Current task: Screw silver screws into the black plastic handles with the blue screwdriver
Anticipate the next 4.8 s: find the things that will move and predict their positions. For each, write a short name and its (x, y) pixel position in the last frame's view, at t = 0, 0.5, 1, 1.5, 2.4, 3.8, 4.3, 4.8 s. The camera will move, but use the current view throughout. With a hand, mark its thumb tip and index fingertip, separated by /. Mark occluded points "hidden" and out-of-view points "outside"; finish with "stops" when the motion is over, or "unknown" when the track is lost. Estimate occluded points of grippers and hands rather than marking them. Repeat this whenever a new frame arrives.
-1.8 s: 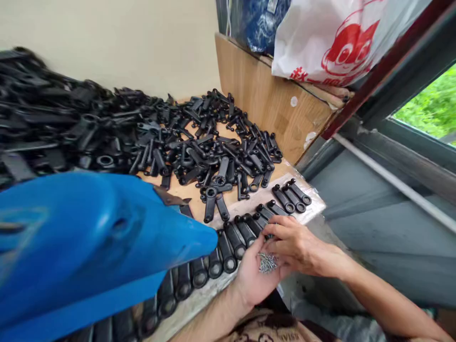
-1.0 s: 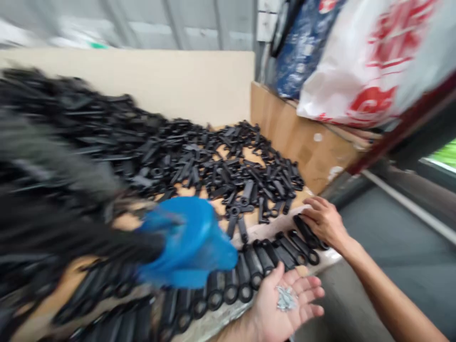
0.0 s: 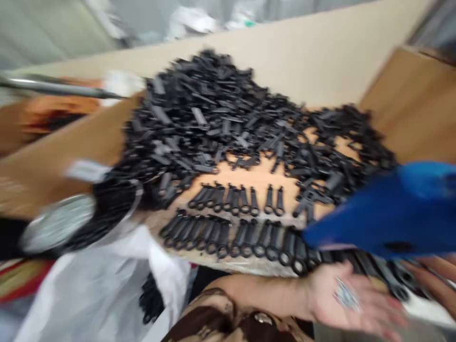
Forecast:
handful of silver screws: (346, 296) (353, 297) (353, 295) (351, 291) (345, 290) (349, 289) stops
left hand: (346, 263)/(393, 290) (362, 267)/(399, 290) (361, 267)/(387, 286) (355, 263)/(386, 280) (352, 264)/(384, 283) (351, 261)/(378, 273) (353, 265)/(373, 277) (357, 266)/(370, 272)

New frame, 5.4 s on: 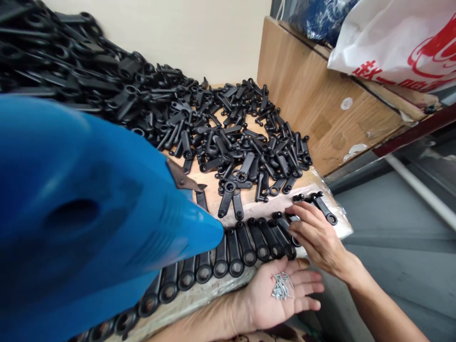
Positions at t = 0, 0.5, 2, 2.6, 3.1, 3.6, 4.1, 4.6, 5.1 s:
handful of silver screws: (281, 286) (279, 281) (250, 314) (228, 309) (227, 307) (217, 310) (226, 307) (228, 306) (222, 315)
left hand: (286, 255)/(310, 263) (281, 250)/(308, 258) (248, 269)/(276, 268) (230, 270)/(254, 265) (228, 270)/(252, 263) (223, 274)/(243, 261) (232, 269)/(250, 261) (235, 270)/(251, 262) (228, 278)/(247, 267)
right hand: (297, 232)/(289, 233) (280, 221)/(276, 223) (274, 238)/(270, 242) (260, 219)/(258, 225) (256, 221)/(258, 226) (304, 209)/(295, 206) (308, 227)/(304, 217) (312, 218)/(310, 212) (298, 243)/(297, 240)

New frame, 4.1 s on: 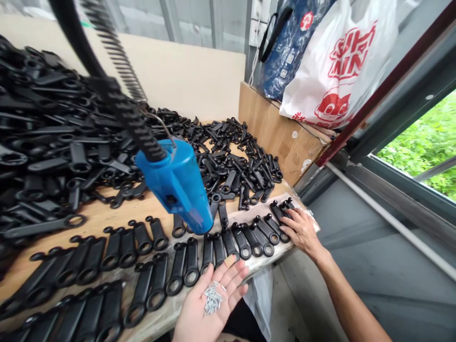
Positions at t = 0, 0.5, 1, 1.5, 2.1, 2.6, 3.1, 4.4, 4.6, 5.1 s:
handful of silver screws: (212, 299) (213, 296) (208, 305) (204, 303) (198, 308) (198, 310) (199, 309) (174, 312) stops
left hand: (218, 265)/(234, 257) (220, 265)/(234, 257) (214, 272)/(230, 262) (211, 271)/(227, 261) (205, 273)/(222, 262) (203, 275)/(222, 264) (204, 274)/(222, 264) (181, 278)/(201, 265) stops
right hand: (283, 227)/(280, 220) (286, 219)/(284, 215) (274, 240)/(274, 238) (275, 241)/(275, 239) (272, 248)/(269, 245) (265, 248)/(264, 244) (263, 253)/(262, 251) (234, 222)/(234, 226) (236, 222)/(237, 227) (244, 239)/(241, 245)

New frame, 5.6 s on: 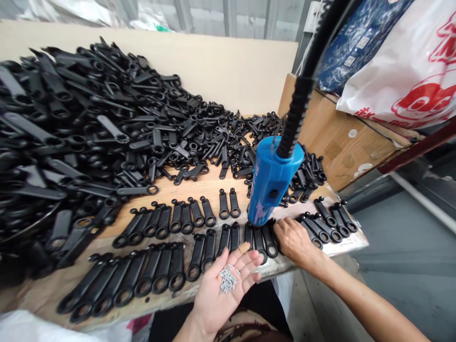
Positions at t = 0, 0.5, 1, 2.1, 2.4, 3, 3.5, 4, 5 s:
handful of silver screws: (228, 279) (230, 277) (231, 277) (160, 337) (167, 295) (162, 261) (163, 260) (160, 263) outside
left hand: (232, 251)/(248, 245) (233, 250)/(250, 245) (233, 248)/(251, 242) (177, 292)/(196, 283) (181, 263)/(198, 254) (168, 241)/(183, 230) (174, 242)/(188, 228) (171, 243)/(186, 230) (96, 298)/(116, 285)
right hand: (280, 231)/(278, 235) (269, 216)/(266, 219) (280, 218)/(275, 221) (216, 296)/(210, 296) (245, 236)/(238, 236) (264, 231)/(255, 225) (263, 232)/(255, 226) (260, 231)/(252, 227) (252, 214)/(249, 214)

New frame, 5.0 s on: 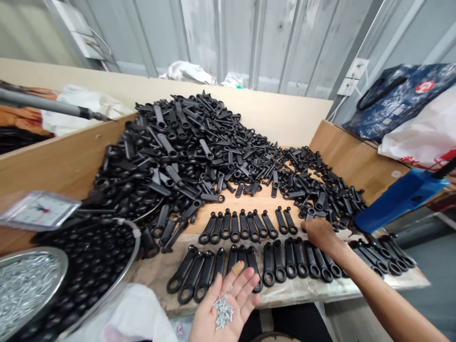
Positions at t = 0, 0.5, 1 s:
handful of silver screws: (223, 312) (215, 304) (208, 303)
black plastic handle: (305, 216) (303, 214) (296, 219)
left hand: (222, 274)/(243, 263) (210, 270)/(234, 258) (204, 271)/(227, 258)
right hand: (313, 229)/(307, 230) (298, 200)/(302, 204) (288, 206)/(292, 204)

